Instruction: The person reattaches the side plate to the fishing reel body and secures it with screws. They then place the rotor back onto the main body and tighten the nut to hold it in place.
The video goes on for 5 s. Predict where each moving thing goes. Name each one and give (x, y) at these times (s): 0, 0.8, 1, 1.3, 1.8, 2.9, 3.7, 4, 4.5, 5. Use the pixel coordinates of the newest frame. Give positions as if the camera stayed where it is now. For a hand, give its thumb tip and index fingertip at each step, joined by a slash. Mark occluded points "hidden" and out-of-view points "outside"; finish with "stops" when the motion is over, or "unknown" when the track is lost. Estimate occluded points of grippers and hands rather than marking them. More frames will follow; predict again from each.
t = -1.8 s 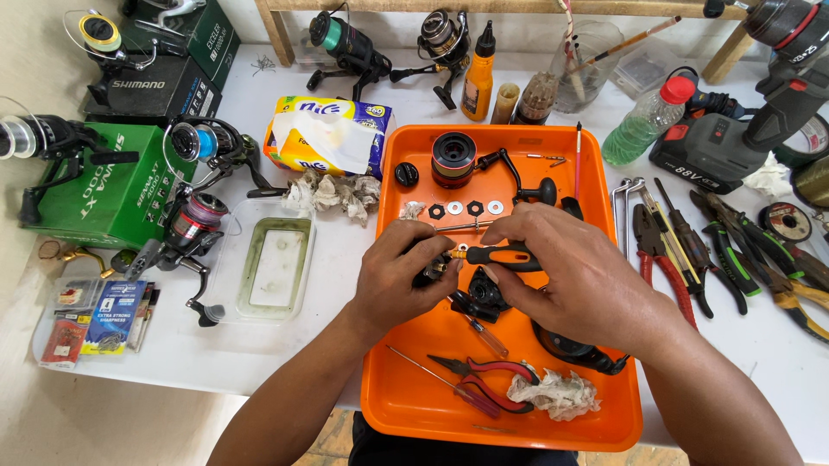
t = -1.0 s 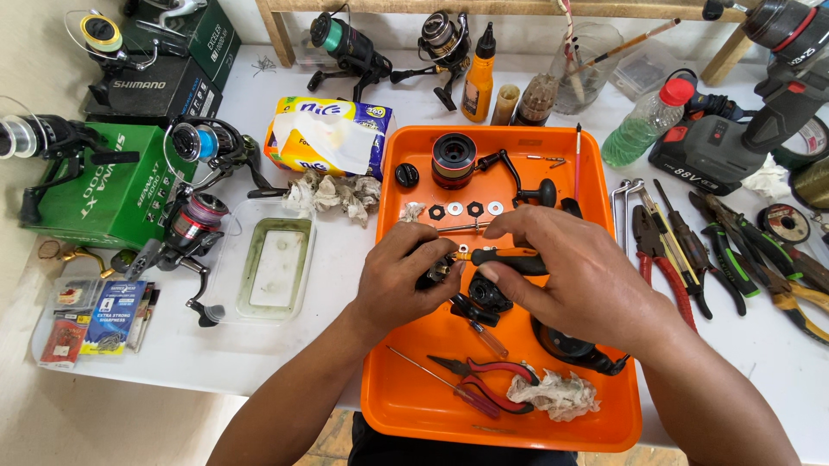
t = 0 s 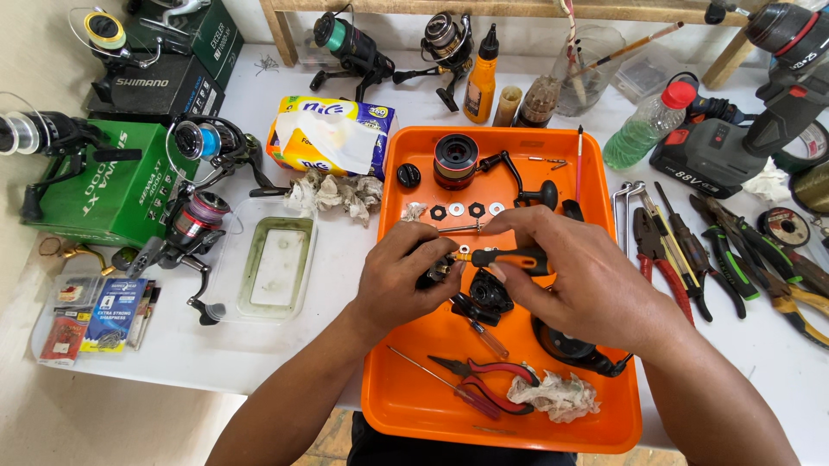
right hand: (499, 270)/(492, 225) (503, 254)/(493, 215) (497, 264)/(490, 221) (505, 262)/(489, 223) (494, 267)/(493, 222) (502, 262)/(500, 228) (495, 269)/(504, 219) (496, 272)/(500, 228) (515, 250)/(518, 248) (499, 259)/(504, 254)

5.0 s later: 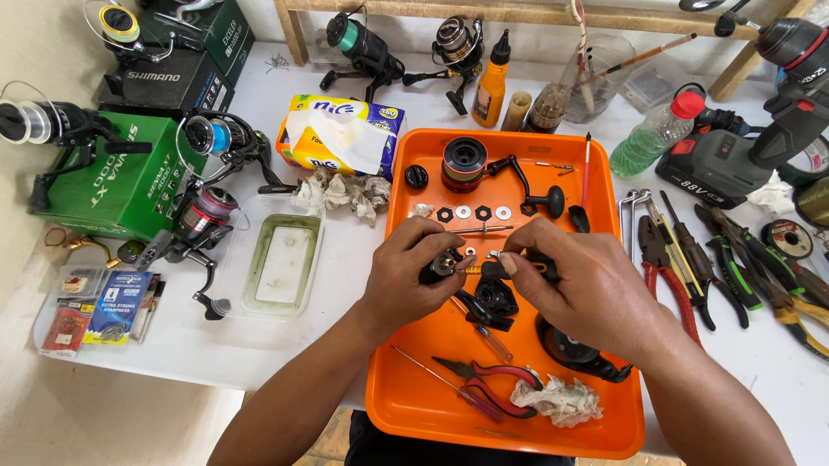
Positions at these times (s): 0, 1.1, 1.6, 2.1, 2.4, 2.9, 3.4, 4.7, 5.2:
black and orange screwdriver: (499, 269) (509, 269) (510, 269) (510, 270) (499, 270) (510, 275) (509, 274) (519, 280) (526, 288)
black fishing reel body: (440, 268) (442, 265) (441, 266) (442, 268) (442, 267) (443, 267) (445, 270) (451, 275) (456, 280)
left hand: (471, 256)/(460, 241) (470, 249)/(456, 237) (470, 250)/(457, 240) (470, 251)/(457, 241) (471, 252)/(457, 241) (471, 253)/(457, 241) (473, 255)/(460, 245) (478, 261)/(469, 250) (479, 269)/(475, 257)
right hand: (509, 261)/(514, 257) (494, 268)/(517, 262) (497, 270)/(513, 257) (498, 282)/(506, 270) (502, 267)/(511, 255) (501, 283)/(506, 257) (505, 287)/(508, 254) (530, 277)/(529, 261) (546, 279)/(532, 267)

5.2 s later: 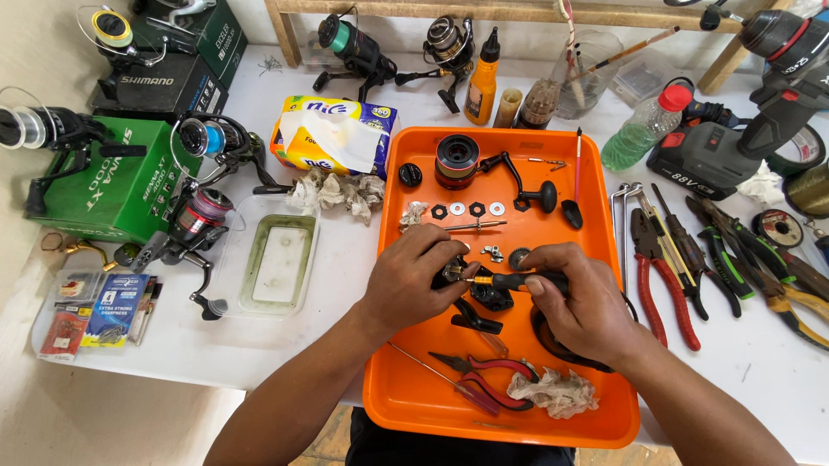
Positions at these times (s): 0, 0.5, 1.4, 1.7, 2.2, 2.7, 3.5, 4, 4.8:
right hand: (537, 271)/(524, 260) (522, 287)/(525, 262) (533, 278)/(528, 261) (536, 275)/(523, 260) (527, 290)/(528, 260) (532, 278)/(518, 263) (522, 287)/(525, 249) (521, 287)/(520, 249) (536, 278)/(523, 253)

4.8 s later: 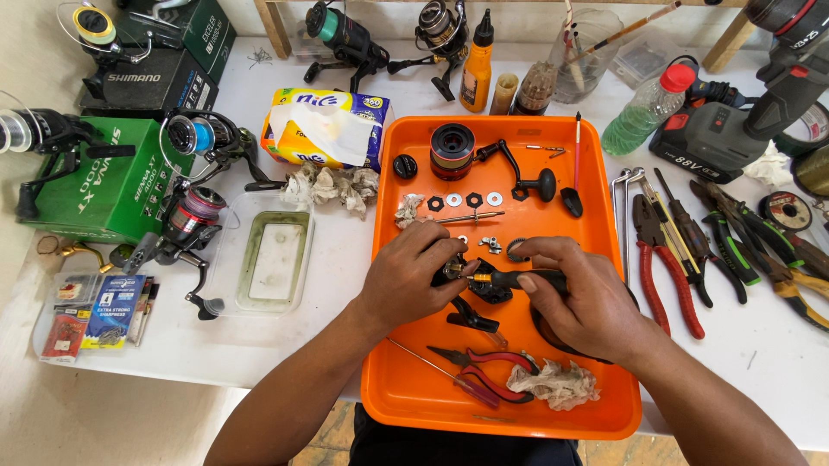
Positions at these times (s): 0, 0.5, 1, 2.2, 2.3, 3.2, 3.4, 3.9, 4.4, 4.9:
right hand: (533, 271)/(518, 246) (514, 285)/(519, 240) (523, 281)/(524, 240) (530, 275)/(520, 249) (515, 290)/(518, 247) (522, 285)/(516, 244) (517, 290)/(519, 250) (522, 288)/(515, 270) (531, 267)/(521, 260) (538, 266)/(526, 262)

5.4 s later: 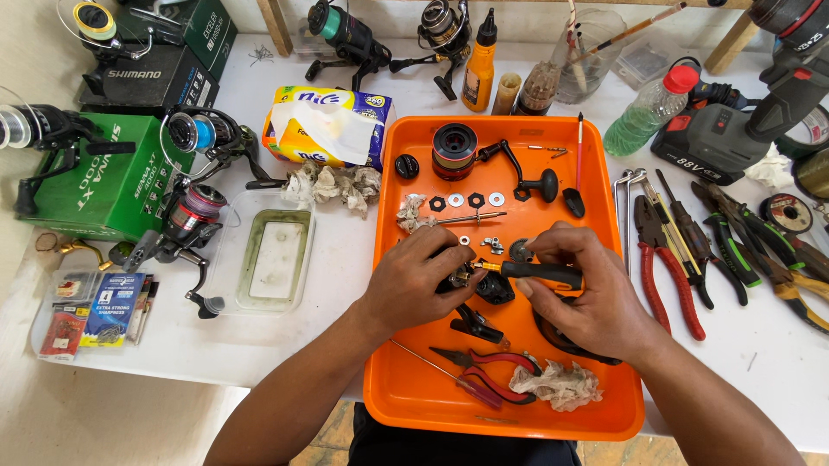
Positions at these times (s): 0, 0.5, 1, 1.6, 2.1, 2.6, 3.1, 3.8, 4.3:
black and orange screwdriver: (525, 269) (522, 268) (523, 269) (523, 267) (523, 269) (517, 284) (517, 283) stops
right hand: (523, 277)/(533, 244) (543, 259)/(531, 240) (525, 276)/(537, 237) (528, 274)/(536, 234) (537, 270)/(533, 233) (534, 280)/(520, 266) (536, 271)/(519, 264) stops

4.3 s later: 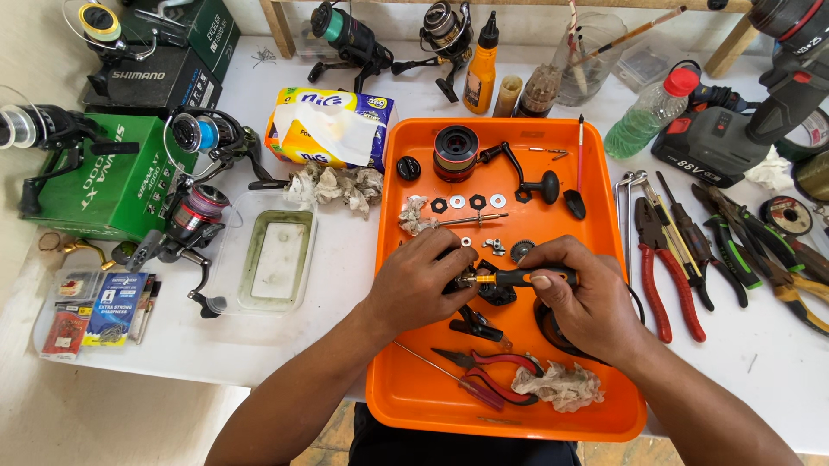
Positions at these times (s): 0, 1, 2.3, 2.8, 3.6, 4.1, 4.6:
black and orange screwdriver: (519, 277) (518, 281) (519, 282) (520, 282) (520, 284) (521, 282) (599, 193)
right hand: (539, 271)/(523, 264) (528, 285)/(522, 247) (533, 281)/(524, 245) (525, 288)/(528, 248) (536, 289)/(521, 255) (523, 289)/(530, 250) (605, 204)/(596, 176)

